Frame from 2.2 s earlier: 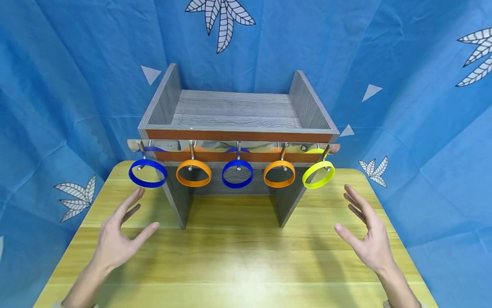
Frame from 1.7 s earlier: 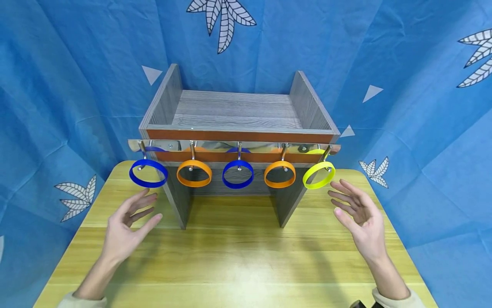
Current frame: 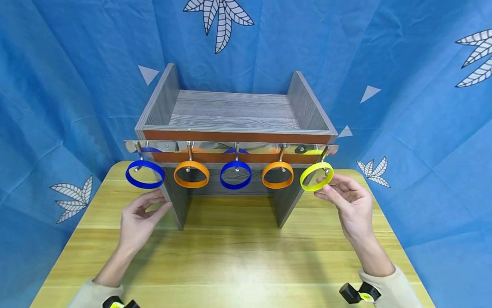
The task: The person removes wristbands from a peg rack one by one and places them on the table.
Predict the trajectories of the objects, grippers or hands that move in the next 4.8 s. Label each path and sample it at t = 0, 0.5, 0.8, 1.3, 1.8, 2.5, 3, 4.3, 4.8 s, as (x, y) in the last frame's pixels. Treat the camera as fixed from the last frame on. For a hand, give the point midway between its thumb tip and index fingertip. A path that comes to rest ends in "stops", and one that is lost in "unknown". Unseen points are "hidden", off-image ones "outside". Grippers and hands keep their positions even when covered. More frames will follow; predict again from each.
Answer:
yellow silicone wristband: (317, 177) (317, 178) (322, 178) (324, 188) (302, 210) (270, 234) (251, 240) (202, 260) (195, 263)
right hand: (326, 181) (331, 182) (336, 182) (340, 191) (316, 211) (284, 234) (264, 239) (214, 254) (206, 255)

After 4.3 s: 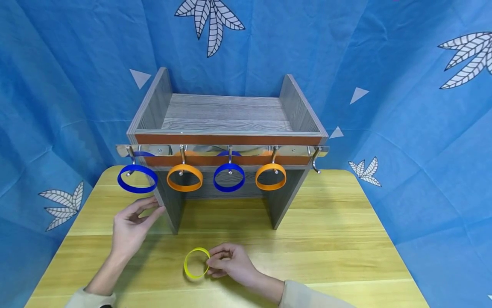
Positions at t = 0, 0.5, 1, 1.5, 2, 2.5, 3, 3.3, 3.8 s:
yellow silicone wristband: (197, 264) (190, 266) (186, 271) stops
right hand: (209, 257) (201, 258) (197, 264) (197, 264) (208, 261) (224, 253) (245, 231) (257, 220) (277, 204)

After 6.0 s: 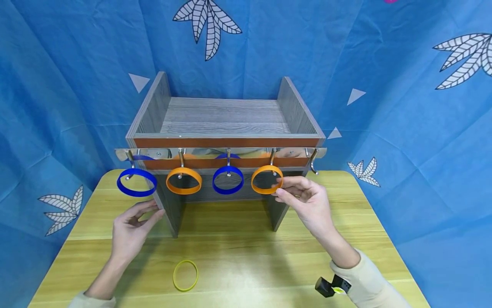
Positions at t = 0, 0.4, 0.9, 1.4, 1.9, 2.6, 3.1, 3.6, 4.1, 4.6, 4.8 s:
orange silicone wristband: (267, 180) (268, 180) (271, 183) (275, 186) (271, 200) (259, 215) (255, 222) (244, 237) (230, 251) (222, 263) (221, 266)
right hand: (280, 187) (281, 187) (285, 187) (290, 189) (288, 201) (274, 215) (268, 220) (256, 234) (242, 247) (233, 258) (231, 261)

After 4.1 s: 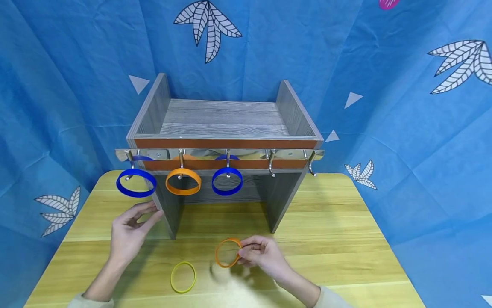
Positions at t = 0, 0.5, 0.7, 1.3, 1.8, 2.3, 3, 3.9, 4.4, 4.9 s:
orange silicone wristband: (228, 252) (220, 265) (219, 267) (223, 271) stops
right hand: (240, 249) (231, 259) (229, 263) (228, 266) (233, 255) (238, 235) (243, 217) (244, 192) (239, 189) (237, 189)

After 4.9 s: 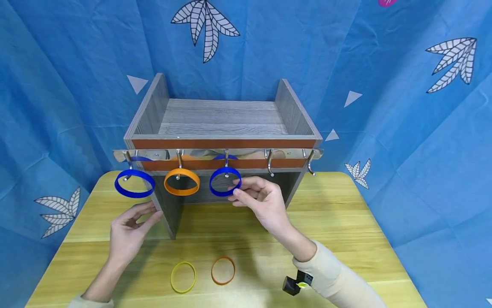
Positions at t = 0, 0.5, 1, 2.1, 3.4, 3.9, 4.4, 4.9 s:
blue silicone wristband: (225, 181) (226, 184) (227, 186) (246, 201) (242, 242) (252, 248) (252, 260) (255, 267)
right hand: (236, 188) (238, 190) (242, 190) (260, 203) (253, 241) (262, 248) (262, 258) (264, 264)

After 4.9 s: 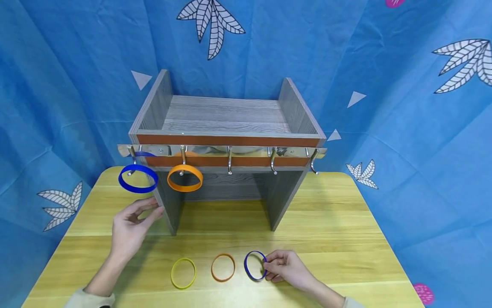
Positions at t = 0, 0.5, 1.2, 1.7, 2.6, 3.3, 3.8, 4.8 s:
right hand: (265, 263) (265, 265) (272, 265) (268, 251) (249, 227) (227, 208) (212, 198) (201, 187)

